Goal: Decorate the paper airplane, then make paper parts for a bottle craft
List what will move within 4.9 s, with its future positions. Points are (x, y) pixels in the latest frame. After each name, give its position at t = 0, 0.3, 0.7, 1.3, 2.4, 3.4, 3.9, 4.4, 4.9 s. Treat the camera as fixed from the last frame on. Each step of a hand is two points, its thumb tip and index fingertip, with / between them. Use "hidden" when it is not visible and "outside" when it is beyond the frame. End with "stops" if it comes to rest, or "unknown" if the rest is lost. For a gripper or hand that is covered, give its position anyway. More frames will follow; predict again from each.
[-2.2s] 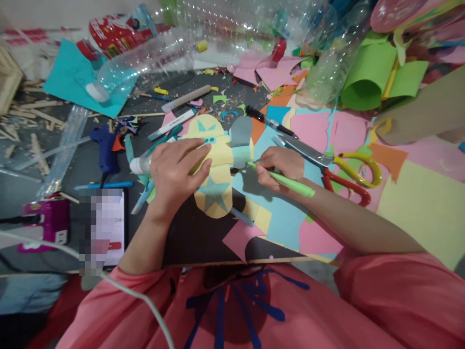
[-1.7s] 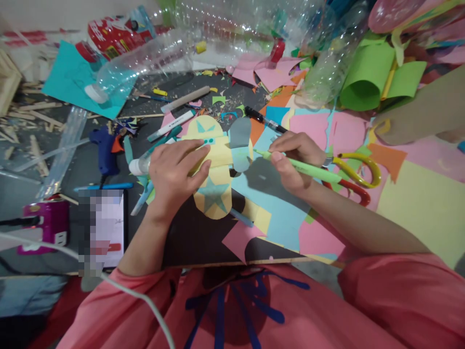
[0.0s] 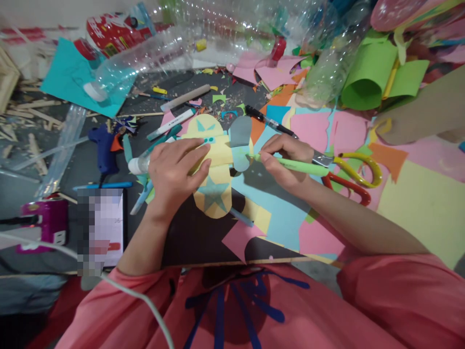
light green marker: (291, 164) (288, 165) (288, 163) (288, 165) (276, 167) (284, 167) stops
right hand: (262, 154)/(265, 166) (260, 155)/(263, 166) (260, 154)/(263, 164) (259, 156)/(264, 168) (249, 161)/(251, 165) (255, 159)/(257, 166) stops

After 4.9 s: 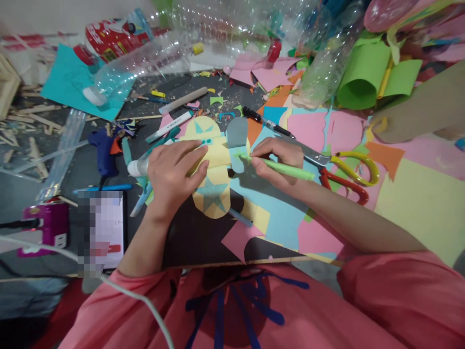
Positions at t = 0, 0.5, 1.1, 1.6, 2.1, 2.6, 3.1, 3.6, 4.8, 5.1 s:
light green marker: (278, 167) (282, 176) (272, 177) (271, 179) (274, 180) (276, 176) (274, 177) (272, 175) (276, 177) (276, 176)
right hand: (251, 162)/(254, 167) (263, 168)/(255, 167) (248, 172)/(247, 174) (249, 175)/(246, 176) (252, 174)/(249, 176) (254, 171)/(251, 171) (254, 170)/(250, 172) (253, 170)/(250, 169) (255, 171)/(253, 174) (256, 169)/(253, 174)

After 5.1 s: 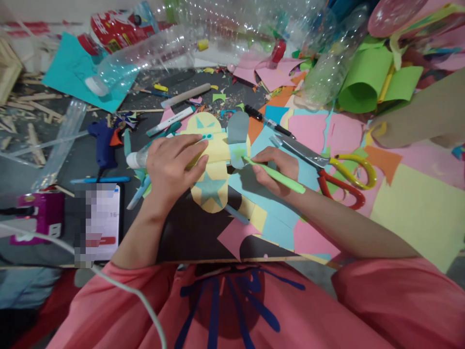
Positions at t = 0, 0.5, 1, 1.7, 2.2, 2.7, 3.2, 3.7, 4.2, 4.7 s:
light green marker: (275, 174) (280, 178) (269, 172) (278, 175) (290, 174) (266, 158) (267, 156) (308, 125) (322, 113) (347, 158)
bottle airplane with yellow paper wings: (209, 154) (209, 154) (210, 154) (210, 154) (209, 155) (208, 155) (210, 153) (242, 92) (272, 86) (269, 89)
left hand: (207, 155)/(208, 146) (207, 156)/(207, 145) (206, 154)/(208, 148) (206, 155)/(210, 148) (207, 156)/(208, 149) (191, 154)/(200, 131) (189, 153)/(197, 137) (172, 137)/(177, 131) (135, 137)/(145, 133) (164, 150)/(160, 150)
right hand: (254, 167)/(252, 171) (256, 169)/(253, 171) (248, 166)/(245, 162) (255, 167)/(251, 168) (274, 166)/(257, 153) (248, 171)/(239, 136) (247, 165)/(242, 137) (272, 133)/(287, 98) (298, 125)/(312, 93) (286, 164)/(272, 163)

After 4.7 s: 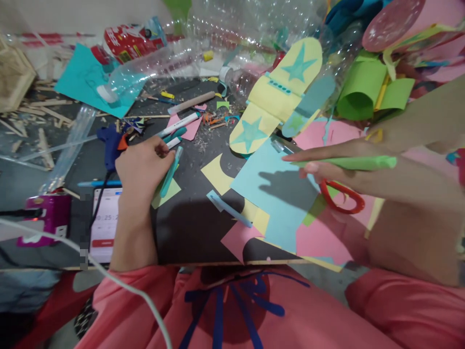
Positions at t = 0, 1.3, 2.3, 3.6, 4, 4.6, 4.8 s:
light green marker: (347, 164) (248, 160) (247, 173) (223, 161) (207, 136) stops
bottle airplane with yellow paper wings: (272, 99) (272, 99) (272, 99) (316, 37) outside stops
clear marker cap: hidden (211, 161) (217, 176) (193, 165) (193, 149) (199, 154) (199, 154)
light blue paper sheet with cut edge: (275, 182) (275, 182) (275, 182) (275, 182) (275, 182) (276, 166) (298, 150)
pink paper scrap with curved cut: (238, 238) (238, 238) (238, 238) (238, 238) (238, 238) (238, 238) (225, 232)
left hand: (170, 154)/(166, 154) (212, 163)/(210, 161) (238, 176)/(226, 176) (204, 161)/(208, 162) (199, 150)/(203, 141) (249, 229)/(256, 226) (226, 209)/(229, 214)
right hand: (289, 169)/(276, 168) (252, 153)/(241, 158) (247, 180)/(240, 175) (316, 99)/(343, 53) (342, 93)/(379, 37) (278, 194)/(274, 170) (300, 184)/(294, 158)

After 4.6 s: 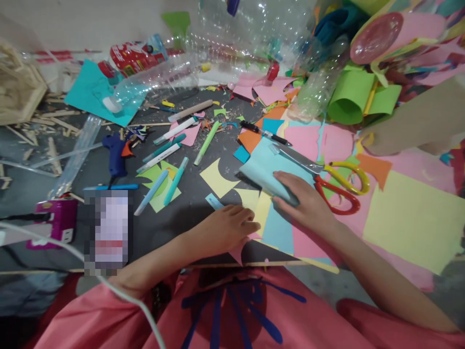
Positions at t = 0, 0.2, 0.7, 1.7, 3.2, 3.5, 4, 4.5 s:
light blue paper sheet with cut edge: (272, 170) (292, 154) (284, 172) (286, 161) (312, 170) stops
large light blue paper sheet: (278, 231) (278, 231) (278, 231) (274, 216) (196, 160) (217, 182) (246, 214) (258, 215)
pink paper scrap with curved cut: (238, 248) (223, 233) (211, 224) (183, 203) stops
left hand: (247, 231)/(254, 228) (225, 212)/(228, 216) (250, 229)/(261, 230) (269, 202)/(269, 193) (158, 175)/(150, 162) (164, 196)/(163, 186) (191, 209)/(201, 213) (207, 203)/(222, 204)
right hand: (275, 196)/(270, 173) (296, 187)/(288, 162) (269, 225)/(274, 183) (276, 218)/(281, 186) (243, 182)/(224, 201) (248, 161)/(246, 168) (308, 170)/(304, 154) (309, 166)/(310, 159)

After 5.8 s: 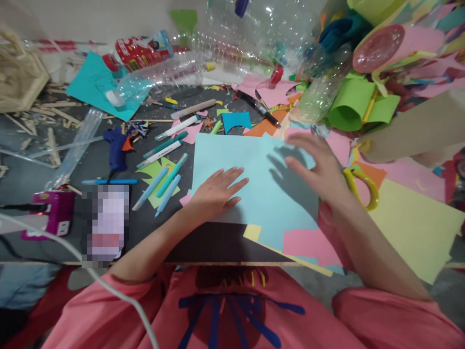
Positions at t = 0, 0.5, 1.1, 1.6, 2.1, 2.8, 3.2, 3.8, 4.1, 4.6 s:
large light blue paper sheet: (254, 180) (247, 179) (247, 177) (245, 174) (245, 184) (246, 181) (246, 178) stops
left hand: (237, 196)/(246, 181) (230, 194)/(241, 180) (225, 192)/(233, 177) (230, 214)/(232, 203) (223, 208)/(228, 209) (236, 200)/(240, 182) (235, 196)/(239, 178) stops
right hand: (285, 160)/(277, 153) (262, 180)/(258, 162) (239, 227)/(228, 194) (244, 206)/(244, 205) (256, 213)/(260, 217) (253, 186)/(250, 174) (256, 182)/(252, 163) (258, 182)/(253, 164) stops

